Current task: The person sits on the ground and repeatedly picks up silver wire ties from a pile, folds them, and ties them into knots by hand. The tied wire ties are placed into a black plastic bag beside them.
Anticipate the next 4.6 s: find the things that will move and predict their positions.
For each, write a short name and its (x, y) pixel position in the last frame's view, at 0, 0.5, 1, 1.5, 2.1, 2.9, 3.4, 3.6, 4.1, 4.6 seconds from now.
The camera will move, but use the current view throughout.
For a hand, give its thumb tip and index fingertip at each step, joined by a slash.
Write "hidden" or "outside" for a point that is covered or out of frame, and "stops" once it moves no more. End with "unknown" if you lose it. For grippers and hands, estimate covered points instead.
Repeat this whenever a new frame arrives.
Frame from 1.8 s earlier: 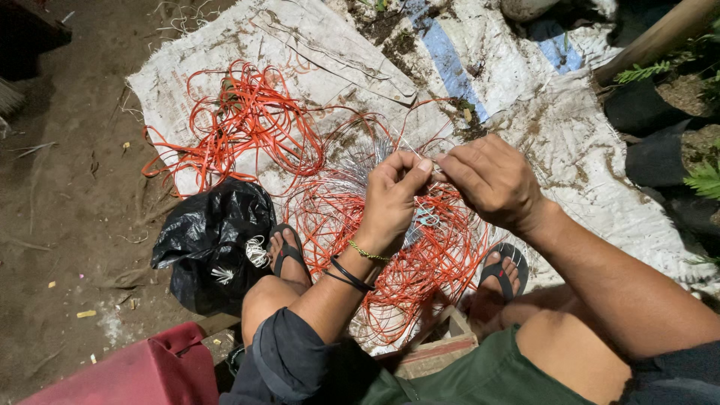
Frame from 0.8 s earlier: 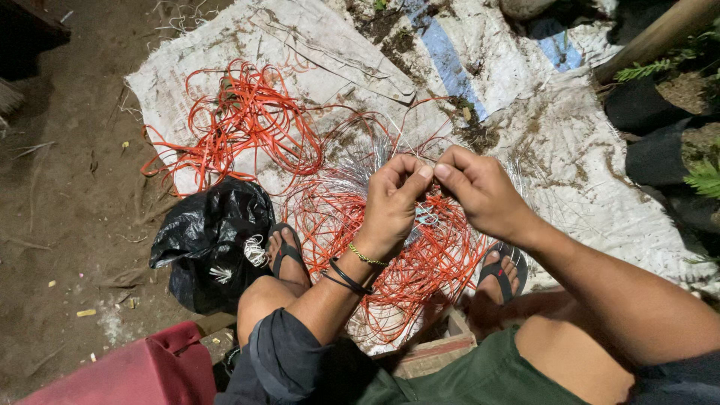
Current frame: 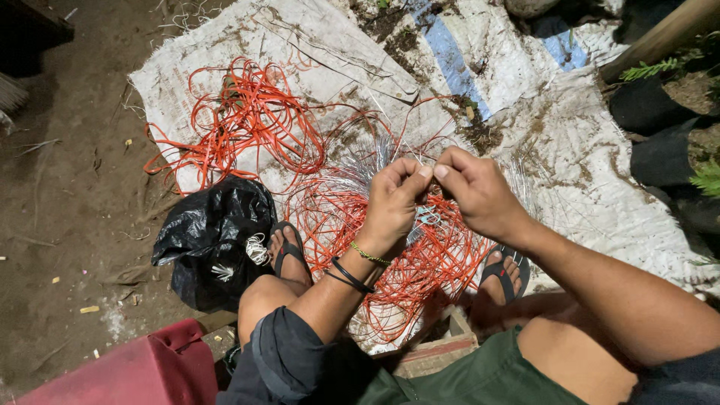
thin silver wire tie: (428, 164) (432, 169) (435, 164) (460, 167) hidden hidden hidden hidden hidden hidden
left hand: (427, 170)/(426, 181) (426, 170)/(426, 184) (434, 170)/(423, 153) (460, 169)/(455, 174) (440, 238)/(442, 231) (397, 207)/(392, 193) (392, 192)/(383, 176) (391, 193)/(382, 176) (387, 188)/(381, 174) (391, 193)/(390, 175)
right hand: (439, 171)/(443, 182) (443, 182)/(439, 167) (445, 173)/(452, 167) (462, 157)/(469, 164) (603, 104)/(604, 106) (494, 204)/(491, 182) (405, 257)/(396, 254) (409, 277)/(408, 272) (417, 216)/(405, 206) (369, 214)/(375, 205)

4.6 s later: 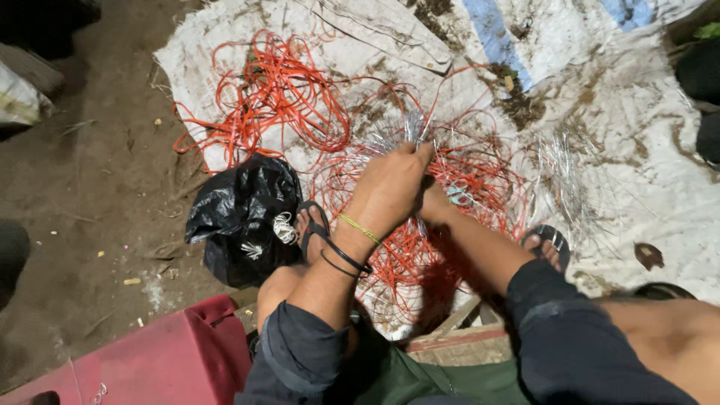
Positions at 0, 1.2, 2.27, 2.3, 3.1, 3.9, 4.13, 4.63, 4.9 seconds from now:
thin silver wire tie: hidden (471, 209) (446, 144) (444, 144) (455, 138) (468, 138) (464, 143) (482, 160) (481, 159)
left hand: (423, 178)/(422, 159) (470, 203)/(464, 200) (461, 168)/(441, 163) (464, 171)/(442, 168) (456, 139)/(449, 150) (462, 147)/(468, 150) (462, 150)/(461, 156) (470, 156)/(470, 160) (469, 155)/(472, 160)
right hand: (397, 196)/(403, 186) (494, 211)/(481, 194) (487, 166)/(475, 130) (486, 166)/(476, 129) (488, 161)/(462, 134) (484, 158)/(480, 129) (474, 169)/(471, 140) (508, 168)/(506, 130) (501, 156)/(507, 131)

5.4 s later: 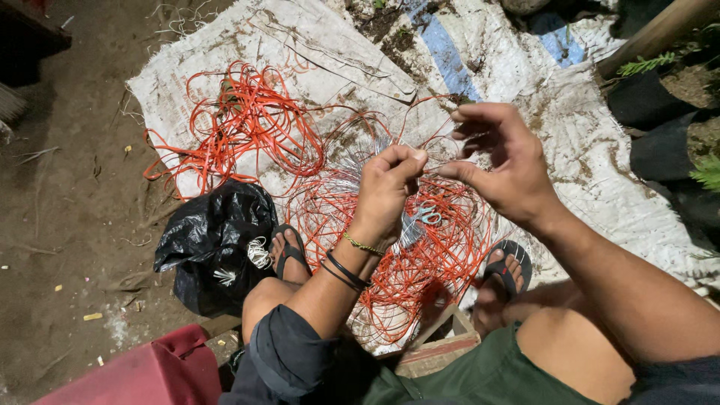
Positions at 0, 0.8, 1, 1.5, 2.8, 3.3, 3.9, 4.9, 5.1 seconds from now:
thin silver wire tie: (428, 153) (430, 160) (426, 161) (430, 169) (436, 172) (445, 177) (474, 177) (533, 169) (581, 142)
left hand: (424, 155)/(422, 162) (434, 169)/(432, 174) (428, 166)/(427, 173) (434, 172)/(430, 181) (428, 172)/(431, 177) (436, 175)/(437, 179) (473, 185)/(478, 195) (471, 233)/(471, 242) (447, 247)/(442, 206)
right hand: (447, 170)/(464, 119) (442, 163)/(447, 175) (443, 181)/(444, 155) (443, 174)/(447, 188) (449, 180)/(445, 162) (456, 185)/(451, 172) (479, 167)/(482, 170) (599, 87)/(600, 92) (619, 78)/(620, 83)

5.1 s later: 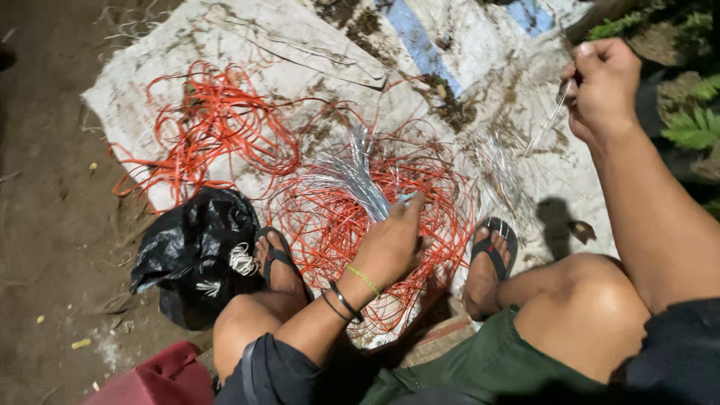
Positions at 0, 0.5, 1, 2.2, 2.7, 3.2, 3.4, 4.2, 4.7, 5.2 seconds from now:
thin silver wire tie: hidden hidden hidden (435, 146) (440, 160) (412, 159) (406, 191) (390, 191) (388, 184) (385, 174)
left hand: (427, 240)/(419, 198) (398, 245)/(400, 212) (382, 213)/(385, 188) (404, 182)/(411, 145) (398, 186)/(415, 163) (393, 176)/(397, 177) (401, 187)/(411, 199) (400, 194)/(389, 194) (396, 186)/(393, 188) (330, 182)/(316, 172)
right hand: (582, 46)/(584, 51) (536, 129)/(535, 124) (449, 186)/(447, 172) (496, 165)/(474, 150) (462, 166)/(464, 147) (457, 155)/(436, 149) (436, 195)/(408, 185) (422, 200)/(391, 188) (413, 197)/(389, 178) (463, 131)/(456, 107)

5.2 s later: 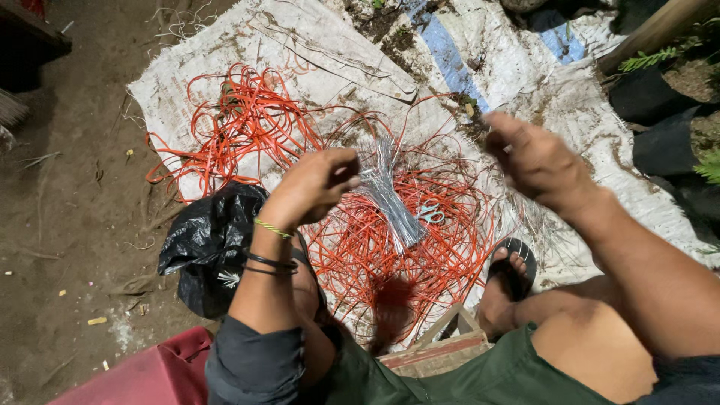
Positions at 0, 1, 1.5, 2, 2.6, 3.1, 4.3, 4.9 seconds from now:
thin silver wire tie: (416, 178) (410, 160) (414, 169) (414, 174) (438, 166) (437, 166) (429, 172) (430, 175)
left hand: (360, 182)/(348, 171) (409, 180)/(411, 162) (419, 173)/(412, 180) (414, 179)/(414, 181) (429, 165)/(431, 168) (426, 165)/(426, 170) (425, 174)/(424, 181) (426, 180)/(425, 186)
right hand: (494, 145)/(491, 120) (440, 178)/(411, 155) (441, 179)/(414, 153) (442, 179)/(414, 161) (458, 164)/(457, 131) (458, 161)/(454, 129) (438, 167)/(438, 185) (445, 179)/(440, 174)

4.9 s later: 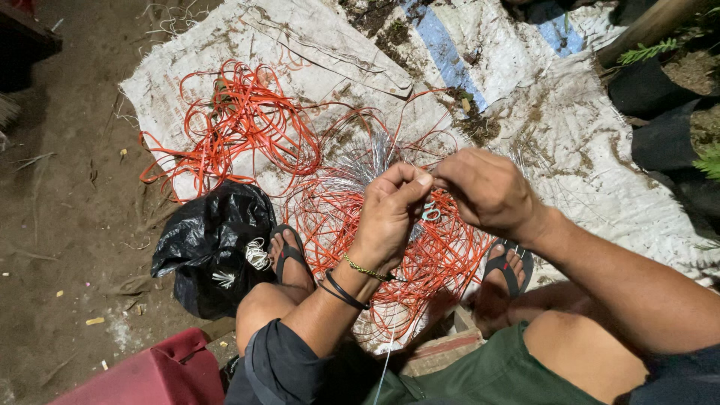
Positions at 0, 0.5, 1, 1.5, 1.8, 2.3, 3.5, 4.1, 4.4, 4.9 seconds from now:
thin silver wire tie: (430, 173) (424, 170) (427, 179) (428, 177) (410, 172) (424, 177) (440, 168) (451, 175) (489, 148) (494, 172)
left hand: (425, 178)/(424, 184) (422, 177)/(419, 186) (423, 179)/(421, 187) (424, 181)/(424, 189) (417, 178)/(415, 185) (424, 180)/(422, 188) (433, 179)/(436, 174) (446, 186)/(453, 193) (450, 212)/(445, 221) (450, 220)/(446, 226)
right hand: (445, 177)/(440, 172) (448, 185)/(435, 165) (437, 185)/(435, 188) (437, 174)/(438, 192) (440, 194)/(441, 162) (436, 181)/(440, 192) (446, 172)/(451, 166) (452, 156)/(449, 165) (513, 107)/(508, 117) (578, 88)/(574, 91)

